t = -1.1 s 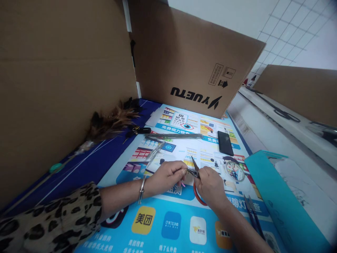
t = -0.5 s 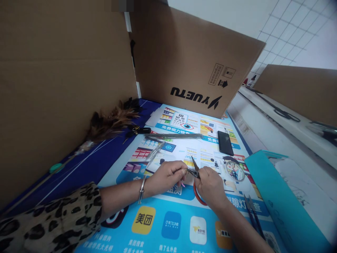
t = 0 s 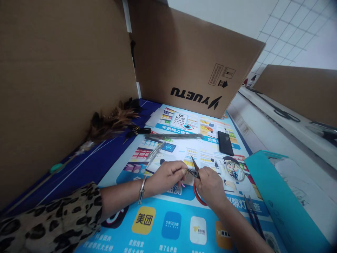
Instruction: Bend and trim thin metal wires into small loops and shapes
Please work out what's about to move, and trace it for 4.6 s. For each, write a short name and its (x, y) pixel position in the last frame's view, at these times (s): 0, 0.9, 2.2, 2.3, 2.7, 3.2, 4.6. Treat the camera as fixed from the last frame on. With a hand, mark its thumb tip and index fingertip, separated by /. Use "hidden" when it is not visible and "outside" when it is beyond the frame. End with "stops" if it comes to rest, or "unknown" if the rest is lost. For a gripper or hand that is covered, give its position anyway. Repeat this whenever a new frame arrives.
yellow-handled pliers: (197, 173) (201, 173) (204, 172) (205, 172) (199, 172) stops
left hand: (185, 171)/(186, 177) (185, 171)/(187, 175) (188, 173)/(191, 174) (186, 169)/(189, 171) (183, 164)/(187, 163) (183, 167)/(188, 165) (184, 169)/(189, 168)
right hand: (198, 176)/(199, 178) (195, 176)/(194, 175) (199, 173)/(198, 173) (200, 173)/(199, 171) (196, 177)/(197, 183) (195, 178)/(197, 184) (195, 179)/(198, 186)

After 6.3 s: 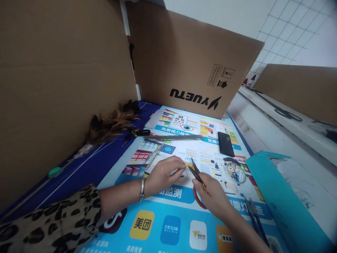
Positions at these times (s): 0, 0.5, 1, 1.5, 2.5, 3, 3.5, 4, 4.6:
left hand: (183, 170)/(187, 168) (183, 171)/(188, 169) (183, 172)/(187, 171) (183, 172)/(187, 171) (183, 172)/(188, 170) (184, 161)/(185, 165) (185, 162)/(185, 166) (185, 165)/(186, 169) (186, 169)/(185, 174)
right hand: (195, 180)/(197, 186) (195, 181)/(197, 186) (194, 182)/(197, 188) (194, 182)/(197, 187) (194, 181)/(197, 187) (200, 177)/(203, 180) (200, 177)/(203, 179) (200, 176)/(202, 178) (197, 179)/(200, 180)

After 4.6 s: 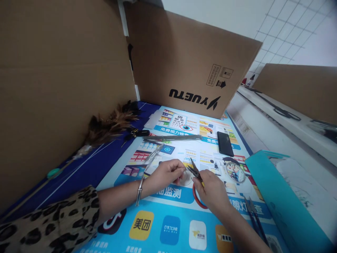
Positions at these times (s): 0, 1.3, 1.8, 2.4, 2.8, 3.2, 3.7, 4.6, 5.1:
yellow-handled pliers: (197, 174) (200, 173) (204, 177) (201, 175) (204, 173) stops
red-handled scissors: (199, 196) (199, 196) (199, 196) (210, 208) (221, 196) stops
left hand: (185, 169)/(185, 174) (179, 159)/(178, 163) (179, 159)/(179, 164) (181, 165)/(182, 168) (182, 172)/(185, 174) (184, 170)/(187, 174) (181, 174)/(177, 171) (179, 169)/(177, 168) (180, 161)/(179, 162)
right hand: (196, 178)/(199, 180) (198, 177)/(203, 174) (207, 182)/(209, 179) (200, 176)/(202, 170) (198, 176)/(197, 173) (198, 178)/(196, 182) (199, 178)/(197, 184) (193, 184)/(190, 187) (196, 181)/(193, 185)

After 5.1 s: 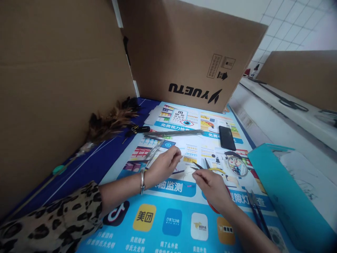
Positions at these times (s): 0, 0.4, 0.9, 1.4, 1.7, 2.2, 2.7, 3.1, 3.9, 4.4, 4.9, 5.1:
thin wire with black sleeve: (183, 171) (183, 171) (185, 171) (186, 172) (186, 172) (186, 172) (186, 173) (185, 175) (180, 174) (181, 174) (184, 179) (184, 178)
left hand: (180, 156)/(180, 157) (177, 155)/(177, 156) (177, 157)/(177, 157) (183, 161)/(185, 165) (183, 161)/(184, 165) (184, 163)/(185, 167) (185, 164)/(184, 169) (183, 171)/(182, 173) (177, 186)/(182, 173) (177, 186)/(181, 174) (179, 190)/(181, 180) (181, 193)/(181, 190)
right hand: (197, 175)/(194, 179) (188, 177)/(189, 187) (192, 166)/(187, 173) (192, 166)/(187, 171) (192, 166)/(188, 170) (192, 167)/(188, 168) (192, 168)/(187, 171) (189, 176)/(185, 175) (181, 186)/(184, 172) (181, 185)/(184, 172) (190, 182)/(186, 172) (191, 182)/(188, 174)

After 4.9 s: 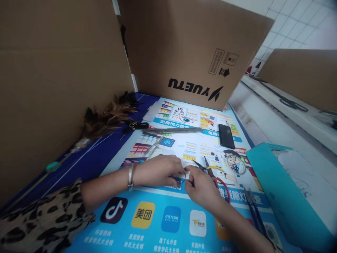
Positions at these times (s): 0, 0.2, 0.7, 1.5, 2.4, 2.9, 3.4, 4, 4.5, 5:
teal cardboard box: (287, 192) (287, 192) (287, 192) (303, 196) (310, 197) (298, 200) stops
bunch of small metal wire loops: hidden hidden hidden (334, 184) (334, 184) (321, 182) (313, 181) (325, 181) (336, 176) (332, 178)
left hand: (178, 188)/(180, 178) (179, 191)/(180, 188) (185, 184)/(185, 183) (186, 180)/(190, 181) (186, 182)/(190, 181) (183, 181)/(188, 180) stops
right hand: (188, 179)/(185, 170) (190, 180)/(187, 171) (190, 178)/(188, 170) (294, 204)/(296, 194) (293, 205)/(282, 202) unknown

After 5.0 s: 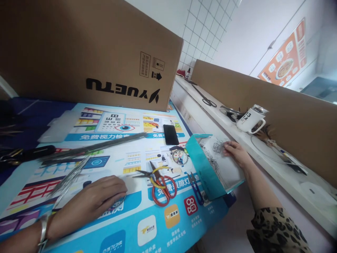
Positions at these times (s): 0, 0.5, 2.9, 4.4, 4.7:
bunch of small metal wire loops: (219, 148) (218, 150) (220, 158) (126, 152) (131, 153)
right hand: (226, 147)/(225, 144) (224, 150)/(223, 146) (222, 164)/(219, 159) (147, 156)/(146, 150) (148, 157)/(145, 150)

